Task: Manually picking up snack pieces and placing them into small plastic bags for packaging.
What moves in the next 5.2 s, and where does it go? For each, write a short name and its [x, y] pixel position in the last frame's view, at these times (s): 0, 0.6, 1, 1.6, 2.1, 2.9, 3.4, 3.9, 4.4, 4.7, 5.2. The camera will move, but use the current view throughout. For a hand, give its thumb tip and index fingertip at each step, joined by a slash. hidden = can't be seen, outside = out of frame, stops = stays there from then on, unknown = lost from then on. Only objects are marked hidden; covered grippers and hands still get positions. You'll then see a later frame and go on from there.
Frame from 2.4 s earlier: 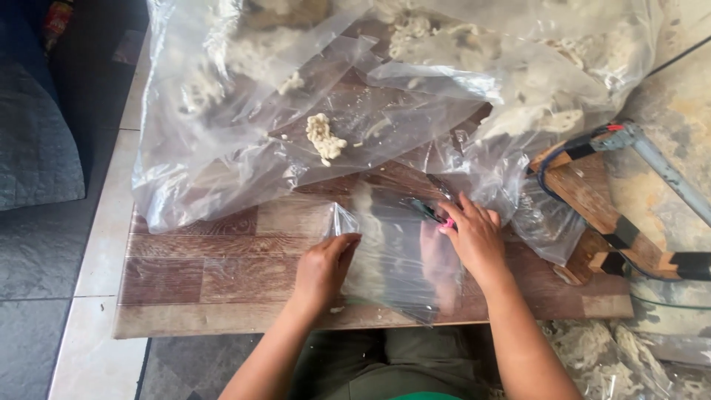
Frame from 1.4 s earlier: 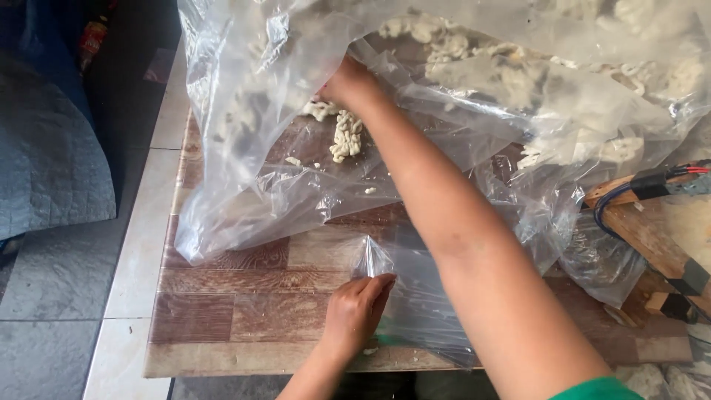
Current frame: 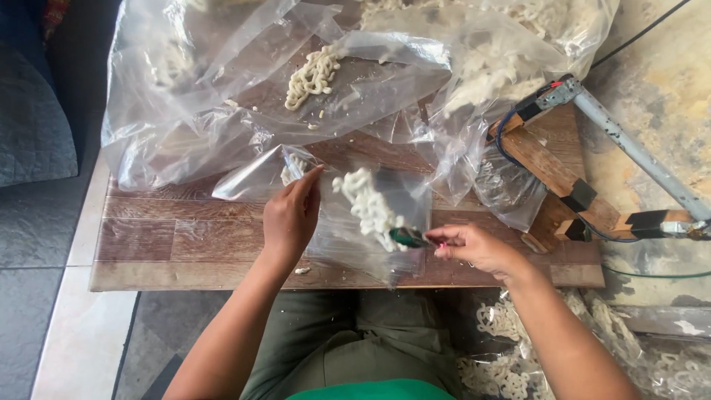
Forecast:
metal tongs with pink band: [420, 239] [406, 239] [403, 231] [400, 246] [408, 217] [342, 202] [399, 169] [443, 230] [443, 239] [433, 236] [428, 233]
small clear plastic bag: [270, 178] [299, 194] [293, 204] [291, 196] [313, 194] [236, 191] [315, 232] [337, 256] [354, 255] [359, 247] [343, 254]
long white squiggly cracker: [369, 207] [325, 201] [308, 204] [290, 194] [313, 194] [238, 189] [316, 238] [334, 263] [344, 265] [347, 262] [327, 269]
small white squiggly cracker: hidden hidden [299, 176] [299, 176] [299, 176] [299, 176] [357, 150] [398, 218] [401, 230] [394, 232] [393, 234]
left hand: [318, 183]/[324, 169] [351, 218]/[358, 200] [334, 219]/[341, 200] [325, 214]/[332, 191] [311, 207]/[303, 170] [227, 202]/[211, 180] [309, 257]/[301, 212] [313, 277]/[327, 235] [330, 266]/[342, 232] [349, 259]/[353, 232] [353, 245]/[359, 199]
right hand: [435, 253]/[427, 234] [412, 257]/[405, 231] [406, 252]/[401, 217] [413, 254]/[402, 228] [413, 218]/[401, 214] [350, 214]/[335, 190] [404, 180]/[402, 161] [453, 233]/[438, 221] [451, 242]/[436, 230] [441, 240]/[426, 229] [433, 239]/[417, 225]

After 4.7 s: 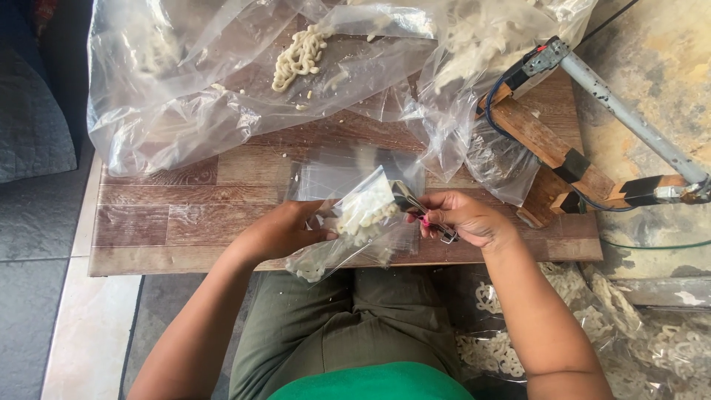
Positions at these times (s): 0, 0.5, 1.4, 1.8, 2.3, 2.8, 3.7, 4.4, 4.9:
metal tongs with pink band: [420, 212] [414, 210] [413, 203] [404, 193] [414, 190] [425, 195] [449, 207] stops
small clear plastic bag: [344, 226] [328, 233] [349, 195] [352, 189] [346, 168] [406, 205] [487, 199] [570, 172] [580, 170]
long white squiggly cracker: [333, 241] [312, 248] [347, 193] [348, 188] [341, 185] [402, 207] [483, 204] [557, 182] [566, 181]
small white squiggly cracker: [372, 207] [370, 208] [375, 185] [375, 176] [355, 146] [433, 195] [553, 186] [657, 151] [669, 148]
left hand: [334, 238]/[338, 211] [337, 224]/[342, 178] [347, 215]/[340, 166] [318, 194]/[324, 183] [324, 195]/[323, 184] [420, 223]/[417, 168] [480, 157]/[491, 132] [578, 104]/[577, 107] [594, 97]/[585, 102]
right hand: [429, 217]/[413, 206] [420, 216]/[404, 203] [421, 221]/[411, 192] [410, 206]/[402, 180] [411, 204]/[430, 168] [426, 190]/[426, 184] [562, 186]/[567, 163] [658, 173]/[650, 171] [675, 170]/[669, 169]

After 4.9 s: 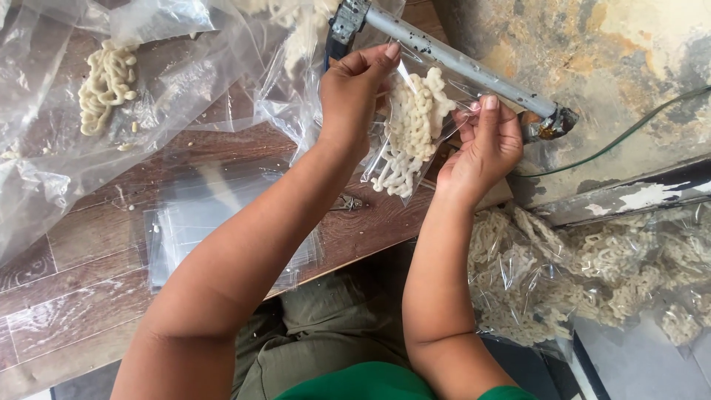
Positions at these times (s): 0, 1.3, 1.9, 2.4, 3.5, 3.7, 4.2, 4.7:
metal tongs with pink band: [344, 202] [344, 202] [344, 202] [344, 202] [302, 202] [290, 207] stops
small clear plastic bag: [416, 128] [277, 260] [326, 260] [520, 237] hidden hidden hidden hidden
small clear plastic bag: hidden hidden hidden hidden [236, 226] [231, 228] [224, 235] [234, 248]
long white squiggly cracker: [408, 142] [273, 265] [321, 264] [520, 237] hidden hidden hidden hidden
small white squiggly cracker: [427, 100] [289, 249] [335, 252] hidden hidden hidden hidden hidden
left hand: [393, 51]/[395, 57] [290, 288]/[257, 232] [331, 292]/[306, 229] [367, 292]/[367, 258] [229, 220]/[227, 221] [220, 215]/[217, 219] [139, 233]/[168, 258] [234, 273]/[221, 277]
right hand: [493, 101]/[489, 101] [314, 286]/[313, 227] [337, 283]/[358, 241] [493, 245]/[530, 224] [331, 201]/[341, 173] [268, 237]/[270, 199] [271, 214]/[270, 214] [243, 281]/[266, 275]

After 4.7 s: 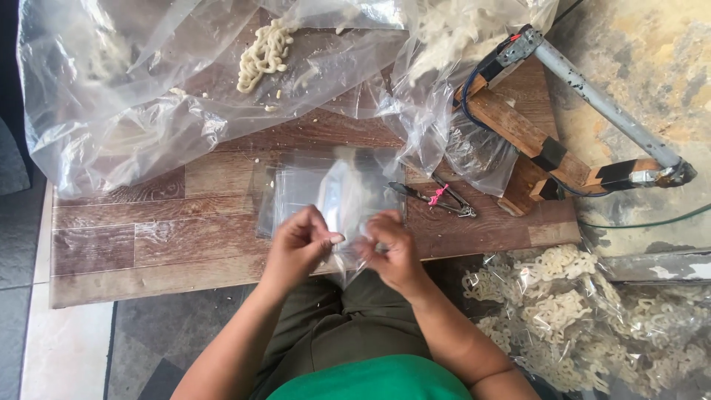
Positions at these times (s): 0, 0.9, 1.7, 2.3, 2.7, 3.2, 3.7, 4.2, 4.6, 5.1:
metal tongs with pink band: [434, 196] [407, 173] [268, 72] [396, 132] [361, 198] [341, 202] [381, 29] [355, 69] [367, 145] [389, 211]
small clear plastic bag: [345, 217] [273, 176] [269, 178] [262, 188] [231, 192] [244, 196] [265, 191] [260, 191] [255, 196] [251, 197]
white squiggly cracker: [264, 54] [264, 54] [266, 45] [339, 104] [332, 168] [284, 195] [264, 195] [262, 196] [262, 195] [272, 194]
white squiggly cracker: hidden hidden hidden hidden hidden hidden hidden [322, 23] [329, 104] [346, 157]
left hand: [341, 239]/[327, 239] [277, 183]/[280, 173] [271, 191]/[276, 178] [250, 174]/[258, 163] [277, 174]/[274, 153] [278, 179]/[279, 156] [285, 186]/[283, 164] [280, 184]/[281, 162] [287, 185]/[274, 154] [289, 182]/[285, 180]
right hand: [350, 249]/[366, 249] [409, 197]/[422, 166] [294, 85]/[282, 61] [400, 156]/[397, 146] [363, 219]/[362, 209] [359, 215]/[356, 205] [391, 40]/[390, 39] [367, 91]/[377, 72] [380, 158]/[376, 160] [402, 224]/[412, 194]

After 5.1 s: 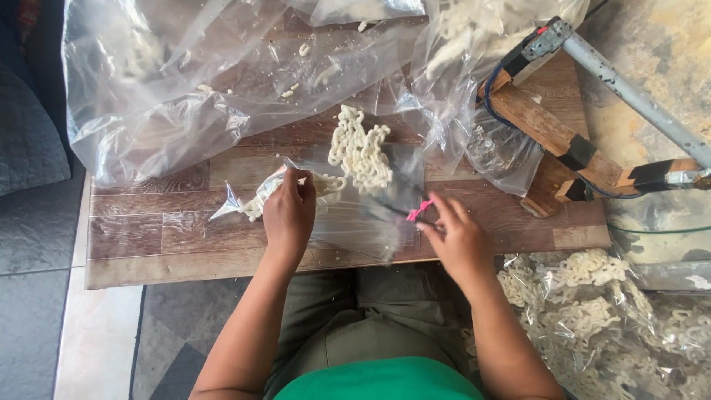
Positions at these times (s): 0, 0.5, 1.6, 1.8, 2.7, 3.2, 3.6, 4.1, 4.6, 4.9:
metal tongs with pink band: [409, 211] [424, 192] [380, 227] [396, 221] [444, 202] stops
small clear plastic bag: [272, 194] [272, 189] [310, 208] [334, 205] [406, 220] [422, 211] [436, 218] [450, 216] [488, 190] [489, 198]
white squiggly cracker: [291, 191] [312, 185] [301, 208] [323, 203] [400, 229] [416, 221] [432, 230] [446, 220] [486, 196] [485, 206]
white squiggly cracker: [367, 156] [382, 137] [337, 194] [364, 192] [415, 201] [431, 192] [429, 194] [454, 206] [490, 182] [486, 184]
left hand: [309, 180]/[305, 178] [303, 175]/[310, 163] [363, 218]/[376, 184] [375, 242]/[381, 202] [406, 252]/[402, 201] [429, 228]/[421, 188] [433, 203]/[430, 176] [460, 171]/[453, 181] [489, 167]/[495, 163] [489, 132]/[496, 111]
right hand: [422, 224]/[433, 194] [434, 208]/[432, 197] [397, 244]/[393, 225] [412, 236]/[408, 217] [424, 228]/[444, 155] [469, 200]/[477, 144] [478, 182]/[476, 173] [502, 183]/[498, 182] [525, 174]/[519, 170] [559, 168]/[558, 161]

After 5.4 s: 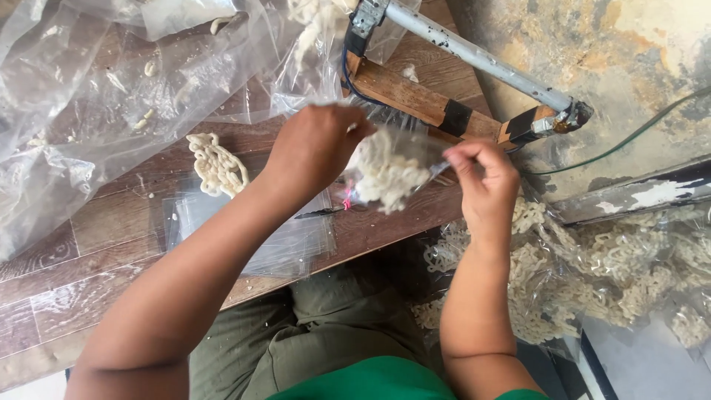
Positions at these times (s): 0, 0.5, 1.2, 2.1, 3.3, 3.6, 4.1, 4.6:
metal tongs with pink band: [342, 203] [342, 203] [342, 203] [342, 203] [342, 203] [342, 203] [342, 203] [348, 185]
small clear plastic bag: [394, 169] [438, 128] [411, 151] [252, 247] [526, 237] [523, 232] hidden hidden
white squiggly cracker: [391, 178] [428, 149] [408, 168] [250, 250] [525, 240] [520, 234] hidden hidden
white squiggly cracker: [381, 156] [431, 97] [403, 129] [227, 246] hidden hidden hidden hidden
left hand: [362, 131]/[362, 133] [418, 49]/[422, 49] [387, 98]/[384, 97] [257, 246]/[234, 217] [424, 293]/[428, 266] [424, 294]/[426, 270] [315, 251]/[316, 235] [264, 237]/[266, 223]
right hand: [445, 147]/[442, 151] [519, 101]/[510, 99] [495, 119]/[492, 116] [285, 264]/[287, 208] [548, 246]/[600, 257] [493, 251]/[519, 231] [422, 224]/[431, 200] [353, 197]/[347, 168]

